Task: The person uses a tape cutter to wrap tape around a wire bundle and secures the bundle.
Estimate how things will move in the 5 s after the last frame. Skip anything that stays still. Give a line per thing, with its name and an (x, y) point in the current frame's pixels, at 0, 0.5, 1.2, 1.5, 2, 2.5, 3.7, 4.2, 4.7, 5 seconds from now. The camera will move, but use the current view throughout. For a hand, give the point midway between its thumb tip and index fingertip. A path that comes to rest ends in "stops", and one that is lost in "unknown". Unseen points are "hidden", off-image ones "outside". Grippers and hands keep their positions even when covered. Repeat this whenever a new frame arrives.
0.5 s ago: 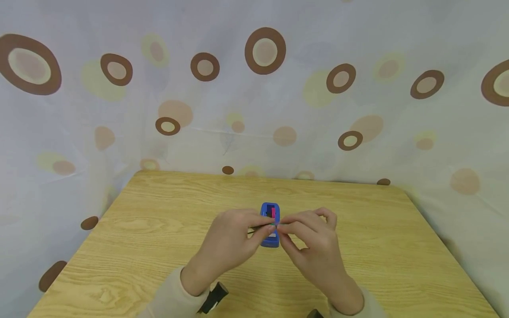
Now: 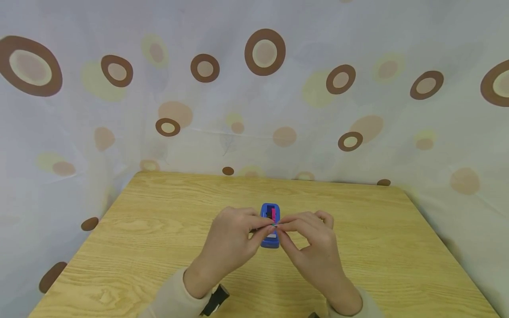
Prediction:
green and black wire bundle: (275, 226) (276, 227) (275, 227) (275, 227) (276, 228) (274, 229) (273, 230) (272, 230) (272, 235) (272, 238)
left hand: (279, 225) (281, 227) (280, 227) (280, 226) (280, 226) (278, 229) (276, 229) (272, 229) (268, 232) (267, 236)
right hand: (281, 227) (284, 227) (282, 227) (283, 229) (283, 230) (282, 231) (284, 232) (287, 232) (292, 235) (292, 240)

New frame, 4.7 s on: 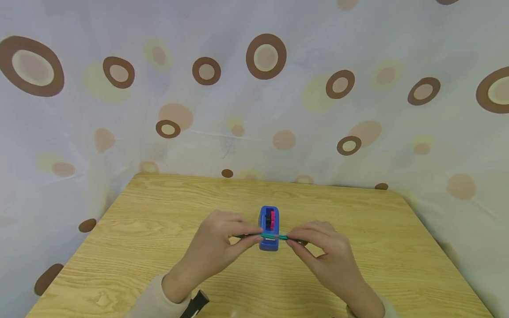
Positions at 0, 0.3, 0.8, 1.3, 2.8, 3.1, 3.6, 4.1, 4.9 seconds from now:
green and black wire bundle: (273, 237) (272, 240) (270, 248) (267, 257) (264, 286) (263, 290) (261, 299) (260, 304) (260, 309)
left hand: (269, 234) (267, 238) (266, 244) (262, 255) (257, 280) (257, 285) (254, 294) (253, 297) (251, 300)
right hand: (292, 237) (292, 242) (290, 248) (284, 257) (279, 285) (278, 289) (277, 296) (278, 301) (281, 303)

